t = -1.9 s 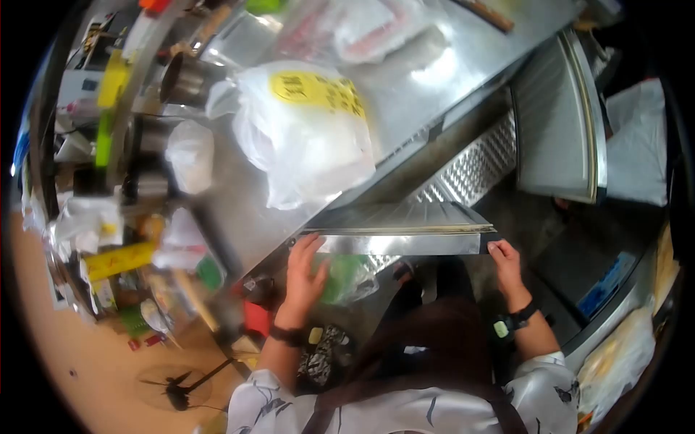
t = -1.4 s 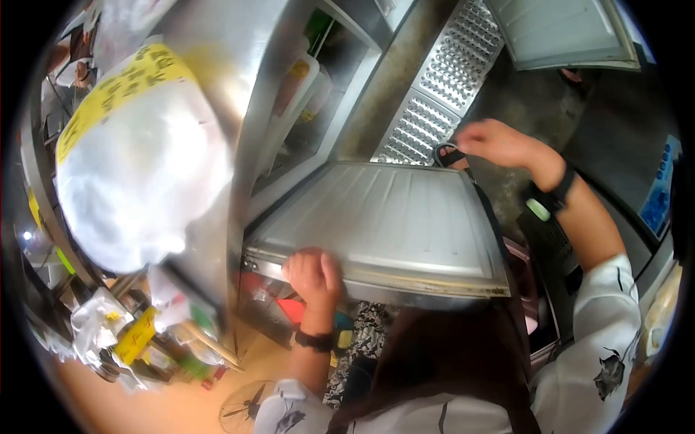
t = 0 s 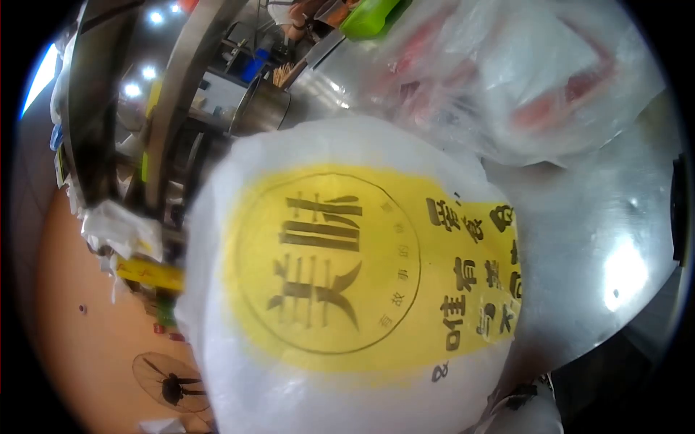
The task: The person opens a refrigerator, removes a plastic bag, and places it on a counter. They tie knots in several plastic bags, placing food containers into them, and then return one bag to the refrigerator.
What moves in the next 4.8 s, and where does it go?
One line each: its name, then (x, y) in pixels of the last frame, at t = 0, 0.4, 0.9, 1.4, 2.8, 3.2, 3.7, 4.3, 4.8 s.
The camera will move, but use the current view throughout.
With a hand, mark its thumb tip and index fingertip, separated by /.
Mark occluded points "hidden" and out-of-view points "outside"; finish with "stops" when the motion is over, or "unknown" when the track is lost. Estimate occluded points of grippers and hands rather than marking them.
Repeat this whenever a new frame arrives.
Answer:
large knotted white plastic bag: hidden hidden (569, 380) hidden (218, 314) (217, 308) (233, 308) (227, 301) (234, 303)
white plastic bag with yellow logo holding packets: (347, 277) (347, 277) (347, 277) (347, 277) (347, 277) (347, 277) (347, 277) (347, 277) (376, 244)
left hand: (411, 432)/(411, 419) (404, 428)/(400, 425) (405, 425)/(401, 424) outside/(435, 421) (171, 343)/(158, 311) (163, 324)/(148, 301) (174, 341)/(159, 320) (178, 330)/(161, 307) (188, 338)/(164, 304)
right hand: (477, 276)/(480, 270) (502, 294)/(504, 289) (583, 386)/(585, 378) unknown

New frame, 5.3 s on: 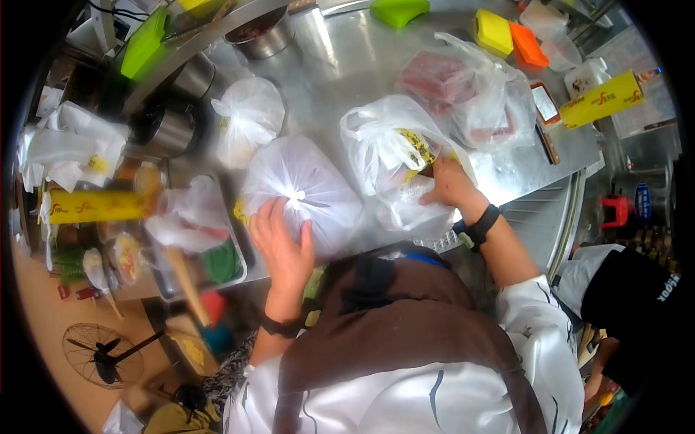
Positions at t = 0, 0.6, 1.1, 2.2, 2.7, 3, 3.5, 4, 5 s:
large knotted white plastic bag: (301, 193) (299, 195) (299, 191) (285, 189) stops
white plastic bag with yellow logo holding packets: (404, 163) (402, 177) (408, 175) (410, 166) (412, 164) (423, 160) (413, 164) (416, 165) (407, 162)
orange sauce packet with white label: (424, 187) (414, 202) (431, 180) hidden hidden hidden hidden hidden (432, 191)
left hand: (305, 223)/(282, 197) (304, 223)/(281, 197) (304, 223)/(283, 197) (377, 157)/(373, 133) (390, 135)/(384, 116) (398, 140)/(389, 133) (366, 139)/(371, 131) (383, 142)/(377, 127) (366, 137)/(360, 112)
right hand: (424, 196)/(429, 164) (423, 210)/(422, 198) (445, 193)/(459, 191) (405, 151)/(399, 137) (389, 125)/(391, 120) (414, 129)/(407, 132) (397, 135)/(396, 126) (404, 126)/(399, 113) (424, 111)/(427, 106)

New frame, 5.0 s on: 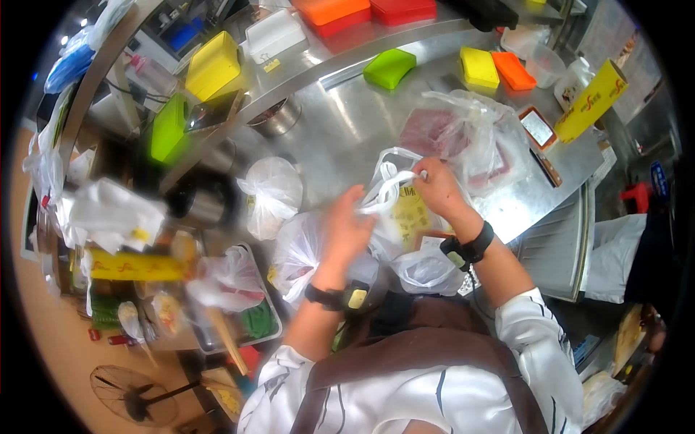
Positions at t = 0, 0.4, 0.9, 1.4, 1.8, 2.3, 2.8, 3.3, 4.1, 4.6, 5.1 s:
left hand: (370, 209)/(361, 189) (426, 244)/(436, 200) (427, 252)/(434, 225) (410, 256)/(396, 260) (430, 294)/(419, 273) (417, 298)/(415, 292) (376, 215)/(368, 196) (372, 247)/(384, 243) (361, 242)/(366, 234) (381, 238)/(388, 235) (359, 214)/(356, 200)
right hand: (417, 176)/(420, 171) (401, 181)/(400, 159) (391, 198)/(392, 173) (395, 188)/(405, 167) (390, 187)/(400, 165) (393, 190)/(401, 165) (397, 192)/(391, 177) (404, 221)/(394, 221) (431, 199)/(420, 180) (454, 271)/(453, 256) (405, 220)/(399, 206)

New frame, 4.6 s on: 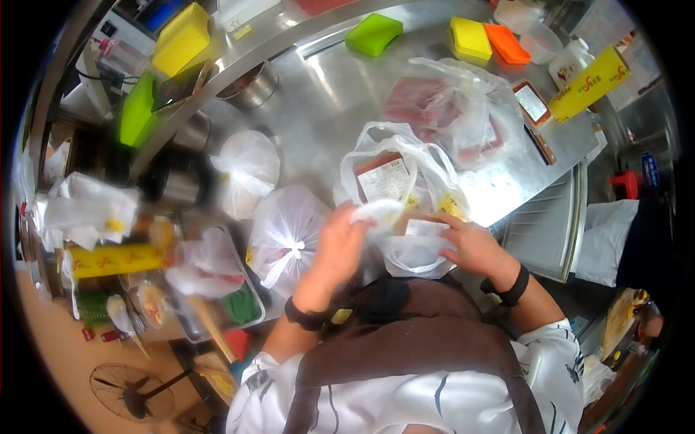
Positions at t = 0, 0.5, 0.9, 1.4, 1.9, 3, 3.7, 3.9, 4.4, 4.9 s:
white plastic bag with yellow logo holding packets: (406, 201) (398, 202) (416, 201) (419, 203) (417, 196) (412, 196) (408, 196) (414, 197) (418, 190) (418, 171)
orange sauce packet with white label: (425, 228) hidden hidden hidden hidden hidden hidden hidden (451, 205) hidden
left hand: (365, 217)/(372, 212) (339, 190)/(336, 174) (398, 177)/(397, 176) (386, 182)/(385, 182) (376, 169)/(385, 159) (393, 165)/(388, 157) (382, 186)/(384, 181) (381, 167)/(378, 162) (380, 173)/(376, 171) (467, 207)/(463, 175)
right hand: (445, 251)/(443, 234) (392, 197)/(384, 181) (404, 164)/(403, 148) (386, 156)/(368, 145) (379, 166)/(362, 158) (385, 164)/(370, 153) (402, 159)/(391, 150) (381, 165)/(362, 160) (380, 160)/(375, 166) (471, 80)/(473, 60)

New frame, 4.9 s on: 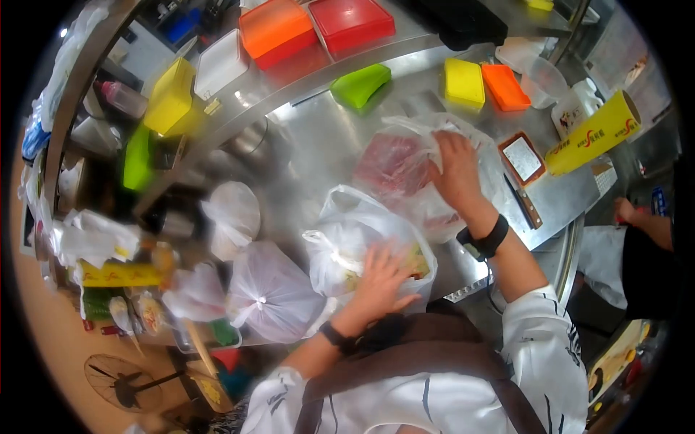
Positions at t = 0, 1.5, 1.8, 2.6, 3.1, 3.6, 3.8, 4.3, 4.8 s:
white plastic bag with yellow logo holding packets: (367, 250) (313, 239) stops
clear plastic bag of meat packs: (424, 174) (422, 210) (432, 218) (438, 216) (430, 240) (404, 240) (391, 243) (400, 239) (395, 243)
sealed pack of red meat: hidden hidden hidden hidden (399, 258) (399, 258) (399, 258) (395, 240) (390, 253)
left hand: (413, 287)/(411, 257) (390, 196)/(389, 195) (418, 227)/(422, 209) (416, 246)/(430, 232) (350, 237)/(373, 230) (314, 280)/(355, 245) (284, 293)/(307, 238) (299, 328)/(300, 251) (268, 320)/(277, 255)
right hand: (434, 155)/(437, 132) (470, 250)/(483, 251) (498, 243)/(511, 185) (487, 271)/(490, 257) (476, 314)/(487, 306) (426, 270)/(421, 259) (438, 295)/(429, 285) (402, 235)/(408, 219) (397, 277)/(395, 259)

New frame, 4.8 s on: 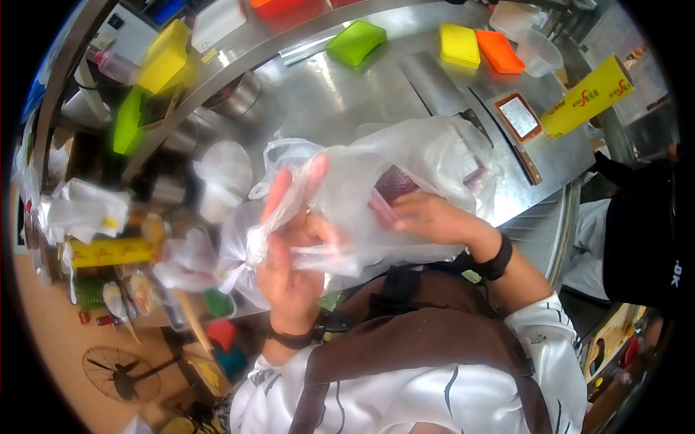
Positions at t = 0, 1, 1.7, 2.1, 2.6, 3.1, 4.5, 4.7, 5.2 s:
clear plastic bag of meat packs: (396, 190) (430, 188) (422, 182) (429, 182) (423, 187) (436, 184) (431, 170) (437, 173) (412, 191)
sealed pack of red meat: (393, 194) (440, 183) (425, 187) (442, 184) (431, 184) (449, 177) (446, 160) (450, 162) (406, 187)
left hand: (265, 238)/(278, 164) (316, 209)/(344, 154) (311, 207)/(345, 157) (332, 202)/(368, 156) (298, 192)/(341, 149) (358, 215)/(380, 161) (368, 200)/(388, 159) (373, 203)/(389, 159) (270, 217)/(287, 158)
right hand: (402, 220)/(398, 202) (493, 151)/(492, 142) (451, 171)/(459, 146) (452, 170)/(457, 150) (455, 167)/(453, 163) (471, 148)/(473, 134) (481, 129)/(479, 124) (479, 126)/(479, 122) (420, 172)/(415, 151)

